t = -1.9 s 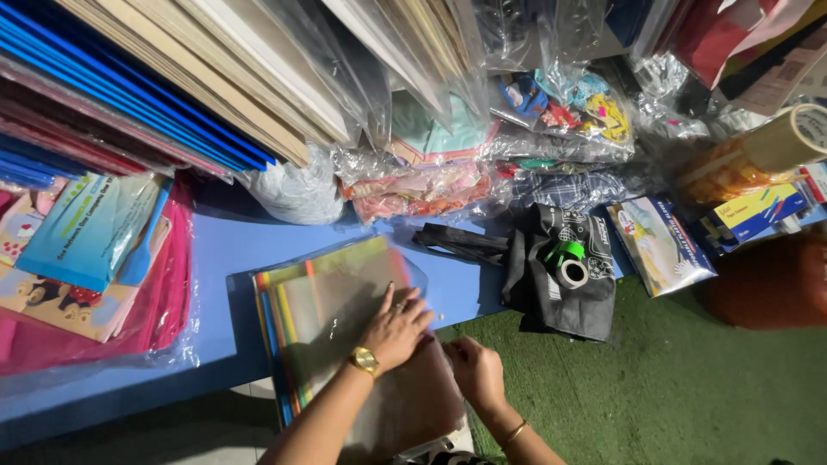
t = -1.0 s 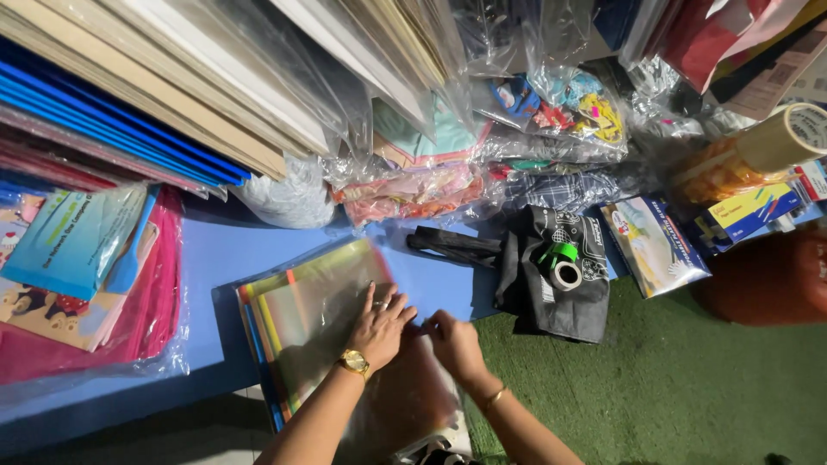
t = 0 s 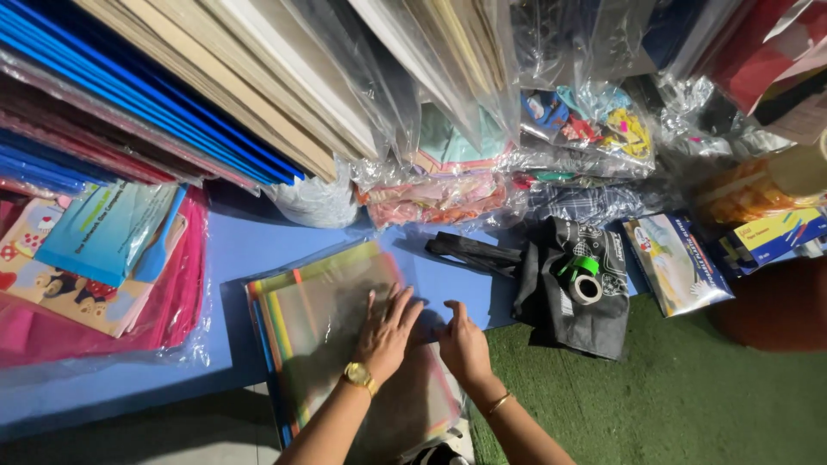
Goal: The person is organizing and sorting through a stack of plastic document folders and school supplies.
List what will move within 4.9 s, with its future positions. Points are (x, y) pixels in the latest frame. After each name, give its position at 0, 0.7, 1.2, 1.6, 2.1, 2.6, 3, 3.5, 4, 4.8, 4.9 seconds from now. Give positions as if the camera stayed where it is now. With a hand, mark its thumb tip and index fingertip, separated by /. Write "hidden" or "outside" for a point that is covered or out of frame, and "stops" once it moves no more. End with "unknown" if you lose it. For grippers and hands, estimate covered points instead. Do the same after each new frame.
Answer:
pack of translucent plastic document folders: (351, 357) (355, 350) (352, 355) (354, 360) (360, 361) (362, 353) (369, 354) (362, 359) (342, 356) stops
left hand: (401, 326)/(415, 302) (413, 287)/(394, 276) (396, 245)/(386, 249) (382, 240)/(381, 246) (382, 240)/(376, 240) (325, 345)/(274, 343) (337, 398)/(335, 398) (325, 412)/(322, 408) (308, 399)/(306, 395) (282, 381)/(290, 384) (283, 380)/(290, 380)
right hand: (438, 325)/(448, 304) (438, 371)/(422, 339) (464, 413)/(467, 396) (464, 442)/(455, 420) (466, 405)/(466, 391) (434, 365)/(446, 326) (463, 335)/(477, 306) (430, 329)/(423, 313) (380, 350)/(390, 330) (346, 407)/(298, 379) (328, 406)/(288, 391)

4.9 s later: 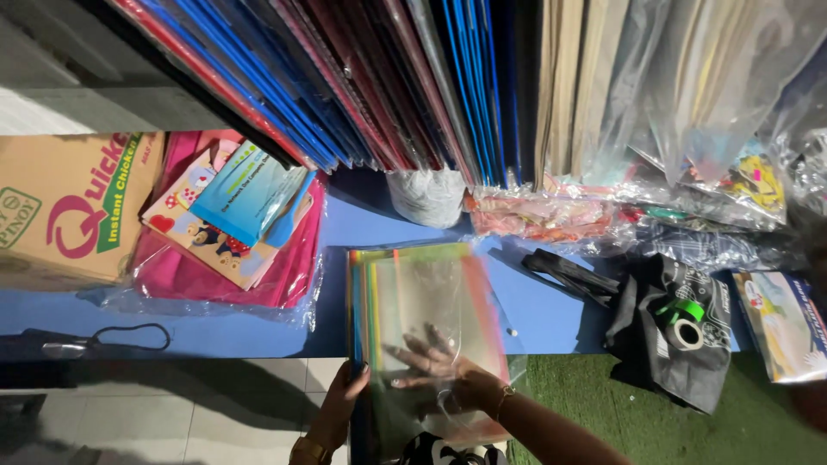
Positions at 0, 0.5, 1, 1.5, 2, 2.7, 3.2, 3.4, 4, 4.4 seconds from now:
left hand: (366, 368)/(369, 370) (378, 374)/(371, 365) (383, 371)/(376, 366) (385, 375)/(377, 368) (378, 366)/(376, 367) (365, 357)/(372, 361) (375, 361)/(369, 363) (367, 356)/(366, 360) (376, 375)/(365, 353) (320, 424)/(362, 411)
right hand: (414, 399)/(392, 375) (452, 327)/(457, 299) (466, 330)/(496, 302) (468, 305)/(498, 291) (467, 331)/(482, 296) (501, 349)/(486, 330) (489, 346)/(477, 331) (481, 344)/(470, 334) (462, 338)/(451, 327) (455, 328)/(452, 309)

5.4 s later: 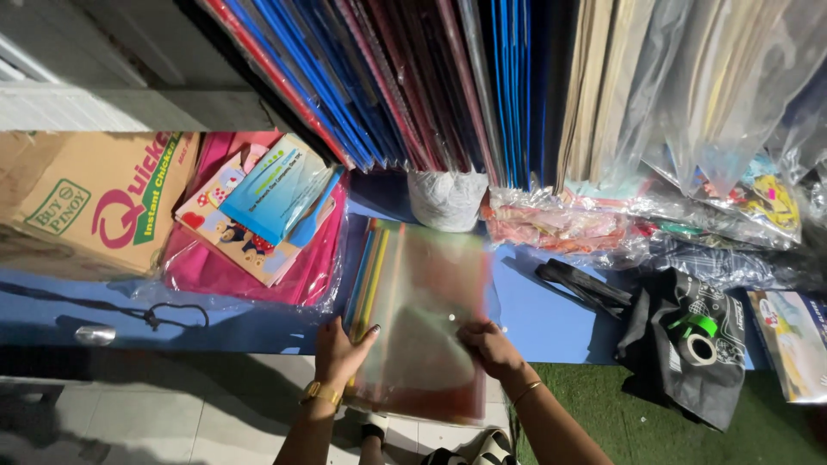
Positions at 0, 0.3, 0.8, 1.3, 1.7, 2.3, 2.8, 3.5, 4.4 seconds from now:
left hand: (377, 330)/(343, 314) (379, 327)/(348, 311) (382, 326)/(348, 318) (378, 322)/(354, 304) (374, 328)/(341, 311) (438, 320)/(464, 308) (456, 306)/(450, 306) (452, 310)/(454, 314) (485, 318)/(494, 311)
right hand: (462, 342)/(460, 341) (460, 337)/(453, 333) (458, 321)/(464, 292) (458, 321)/(464, 297) (478, 320)/(472, 300) (468, 326)/(473, 306) (475, 320)/(480, 311) (495, 339)/(501, 347) (520, 376)/(527, 385)

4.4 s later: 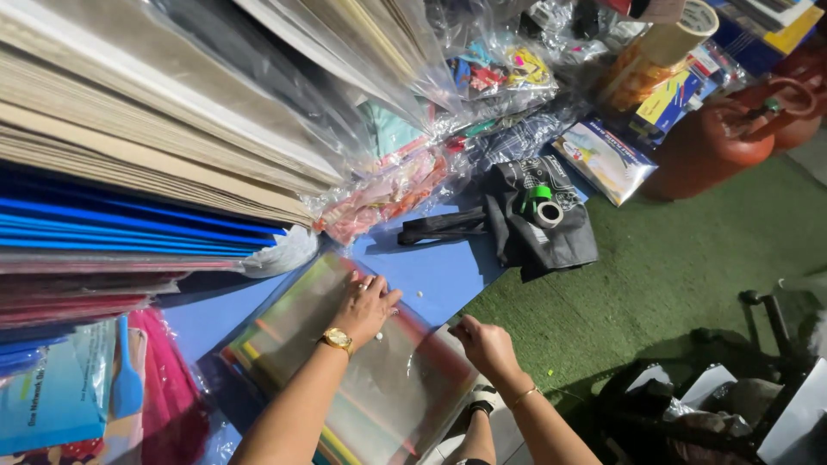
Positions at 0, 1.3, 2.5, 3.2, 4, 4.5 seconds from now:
left hand: (393, 309)/(396, 297) (347, 300)/(335, 272) (392, 332)/(389, 307) (384, 310)/(378, 321) (385, 297)/(379, 305) (385, 298)/(383, 306)
right hand: (453, 330)/(463, 331) (402, 342)/(396, 322) (407, 341)/(405, 323) (436, 343)/(434, 321) (464, 359)/(464, 347) (459, 347)/(461, 344)

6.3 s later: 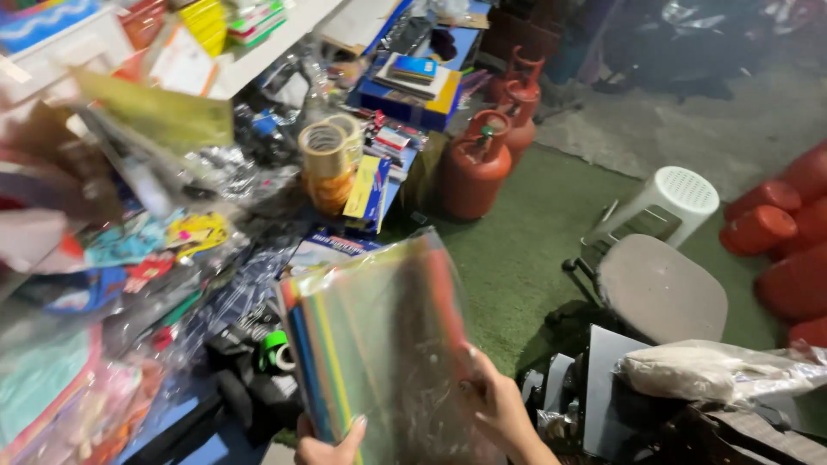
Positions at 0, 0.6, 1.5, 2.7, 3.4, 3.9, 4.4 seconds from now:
pack of translucent plastic document folders: (385, 362) (446, 235) (407, 134) (408, 134) (411, 126) (412, 120) (410, 118)
right hand: (462, 389)/(460, 347) (503, 251)/(504, 220) (440, 97)/(428, 94) (469, 109)/(465, 109) (463, 110)/(457, 97) (457, 101)/(450, 96) (463, 121)/(455, 126)

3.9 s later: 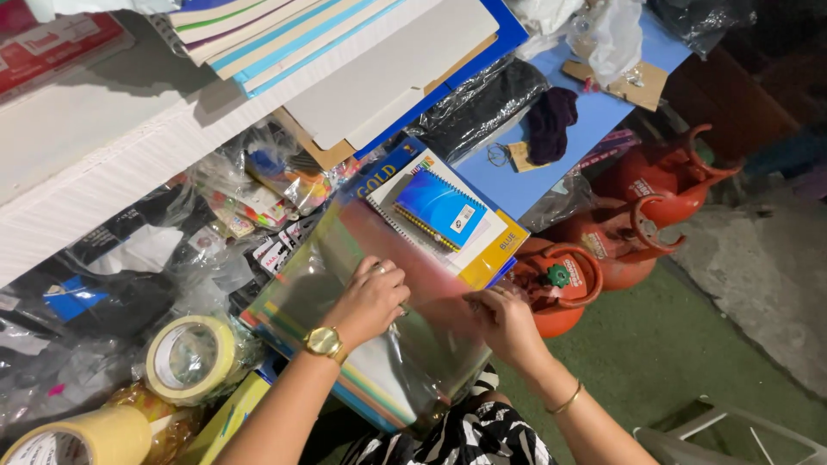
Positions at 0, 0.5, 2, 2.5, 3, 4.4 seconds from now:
pack of translucent plastic document folders: (370, 315) (363, 315) (361, 326) (359, 321) (349, 323) (356, 322)
left hand: (400, 310)/(399, 300) (393, 316)/(395, 302) (364, 398)/(352, 390) (357, 391)/(342, 381) (346, 397)/(329, 404) (353, 219)/(356, 225)
right hand: (475, 310)/(467, 293) (463, 354)/(448, 347) (457, 309)/(447, 281) (454, 302)/(460, 288) (455, 326)/(439, 299) (428, 316)/(430, 269)

